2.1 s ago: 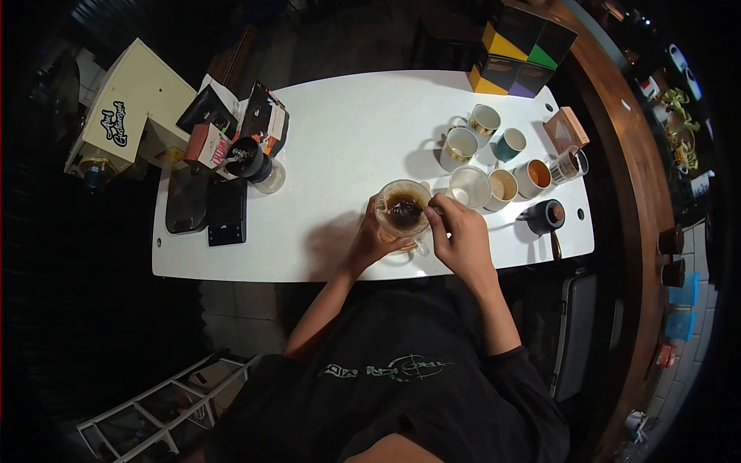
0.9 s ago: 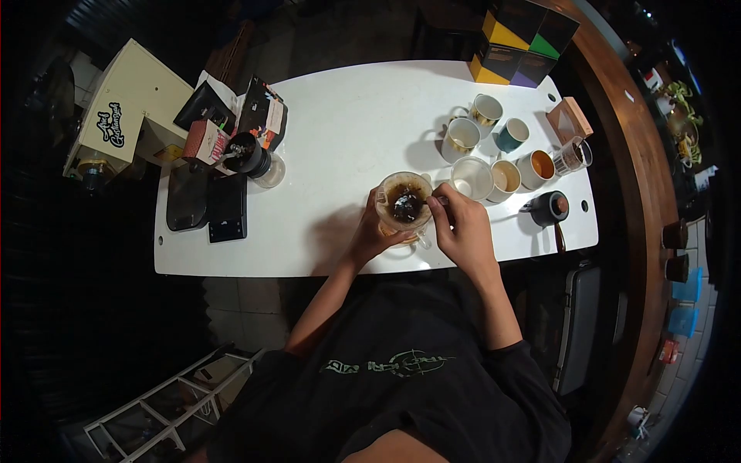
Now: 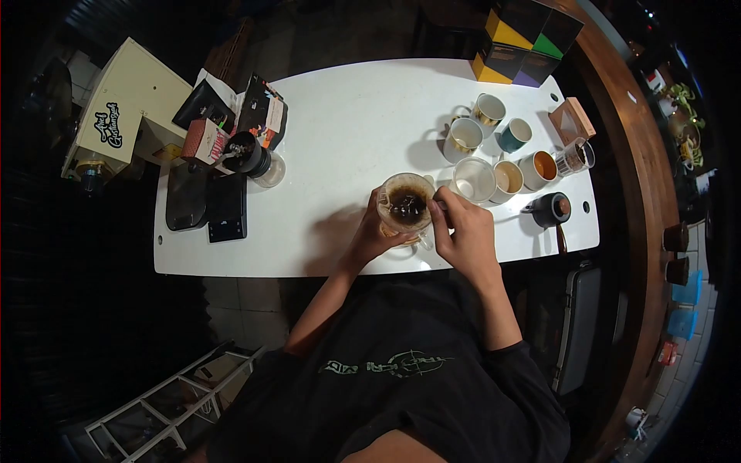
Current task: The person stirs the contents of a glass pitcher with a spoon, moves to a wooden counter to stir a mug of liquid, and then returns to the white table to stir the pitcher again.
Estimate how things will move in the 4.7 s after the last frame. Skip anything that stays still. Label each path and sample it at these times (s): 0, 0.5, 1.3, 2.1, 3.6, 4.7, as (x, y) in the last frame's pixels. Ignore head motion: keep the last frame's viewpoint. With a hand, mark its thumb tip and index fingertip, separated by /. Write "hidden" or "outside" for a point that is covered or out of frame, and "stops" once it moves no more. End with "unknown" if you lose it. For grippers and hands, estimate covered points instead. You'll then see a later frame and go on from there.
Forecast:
right hand: (432, 205)/(438, 204) (422, 211)/(429, 205) (424, 210)/(429, 207) (426, 211)/(432, 207) (429, 209)/(435, 204) (447, 199)/(452, 203)

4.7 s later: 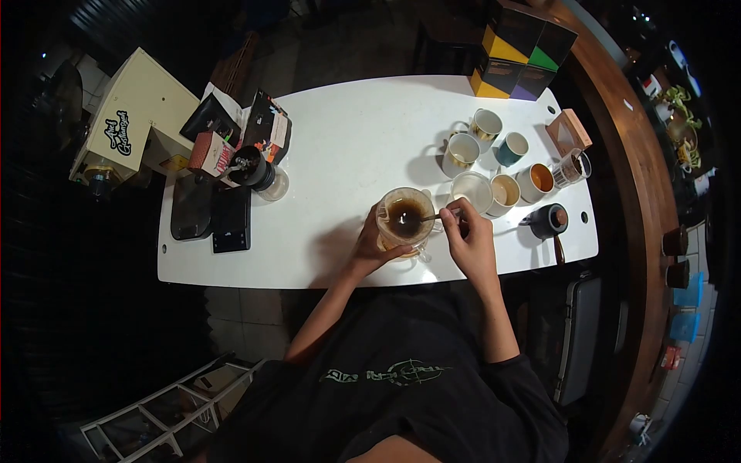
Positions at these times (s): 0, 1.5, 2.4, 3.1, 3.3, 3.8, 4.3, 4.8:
left hand: (413, 250)/(393, 204) (410, 250)/(396, 209) (410, 252)/(395, 209) (413, 252)/(394, 209) (413, 252)/(394, 209) (413, 253)/(393, 207) (361, 249)/(354, 241) (429, 309)/(416, 305)
right hand: (443, 212)/(448, 216) (432, 221)/(436, 220) (430, 219)/(435, 218) (434, 212)/(438, 213) (430, 213)/(435, 214) (435, 211)/(442, 214) (477, 208)/(486, 215) (522, 321)/(519, 331)

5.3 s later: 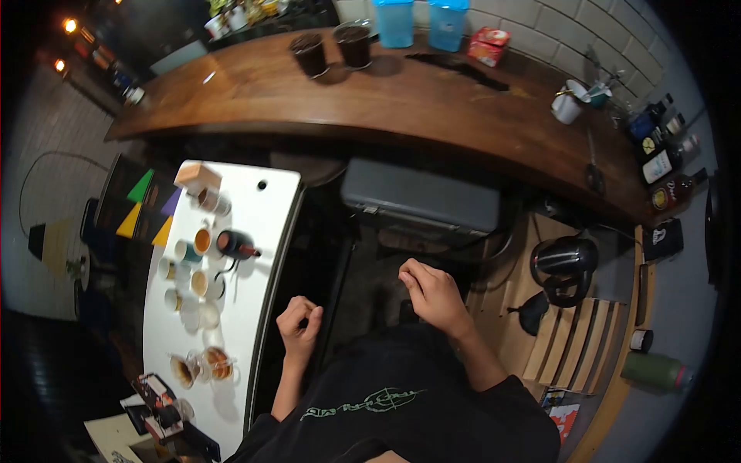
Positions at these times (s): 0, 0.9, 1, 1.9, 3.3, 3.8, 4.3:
pair of silver spoons: (585, 93) (585, 93) (585, 93) (585, 93) (603, 104) (598, 101) (596, 100)
left hand: (321, 306)/(312, 319) (501, 114)/(505, 112) (521, 106)/(523, 100) (557, 96)/(555, 102) (558, 100)/(556, 107) stops
right hand: (405, 275)/(409, 277) (527, 172)/(529, 184) (542, 158)/(542, 169) (599, 88)/(599, 87) (606, 94)/(604, 96) (601, 95)/(601, 96) (599, 96)/(599, 96)

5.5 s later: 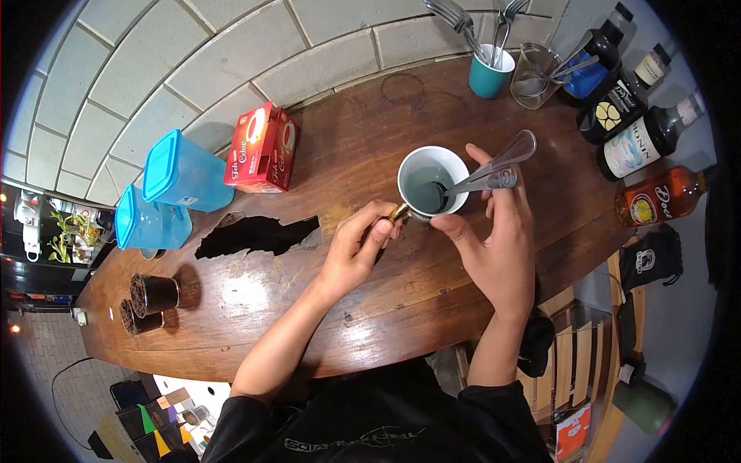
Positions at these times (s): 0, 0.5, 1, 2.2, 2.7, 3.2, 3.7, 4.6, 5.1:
white mug with gold handle: (433, 183) (434, 182) (439, 179) (525, 123) (524, 123) (519, 122) (519, 122) (519, 122) hidden
left hand: (392, 222)/(400, 220) (392, 221)/(401, 218) (391, 218)/(396, 204) (386, 212)/(393, 224) (383, 209)/(390, 230) (387, 210)/(389, 229) (318, 363)/(316, 358) outside outside
right hand: (426, 223)/(477, 151) (408, 224)/(454, 152) (415, 217)/(462, 154) (508, 131)/(547, 108) (507, 132)/(544, 109) (559, 265)/(561, 269) (366, 414)/(356, 408) outside outside

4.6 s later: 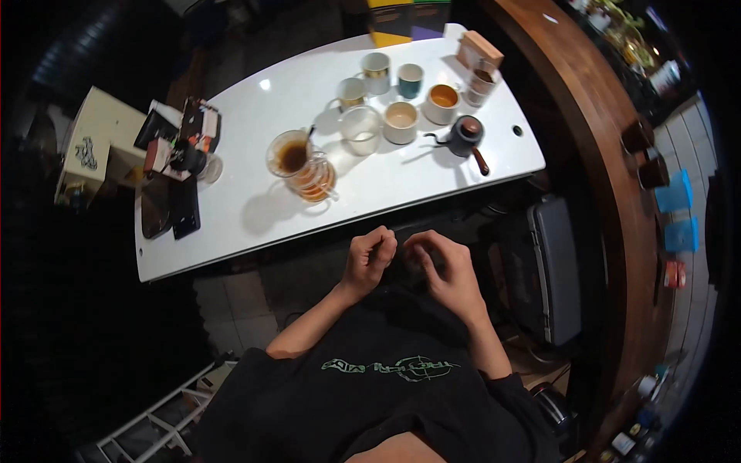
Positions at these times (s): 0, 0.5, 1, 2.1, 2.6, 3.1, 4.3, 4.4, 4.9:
dark metal spoon: (308, 137) (308, 137) (308, 137) (302, 144) (310, 145) (306, 142) (292, 153) stops
left hand: (396, 239)/(389, 253) (306, 217)/(294, 216) (293, 198)/(262, 189) (316, 185)/(284, 158) (318, 185)/(301, 166) stops
right hand: (415, 250)/(413, 244) (375, 183)/(376, 190) (340, 163)/(345, 171) (308, 132)/(328, 139) (319, 132)/(331, 146) (321, 126)/(330, 142) (302, 155)/(306, 151) (300, 157)/(303, 153) (293, 155)/(298, 152)

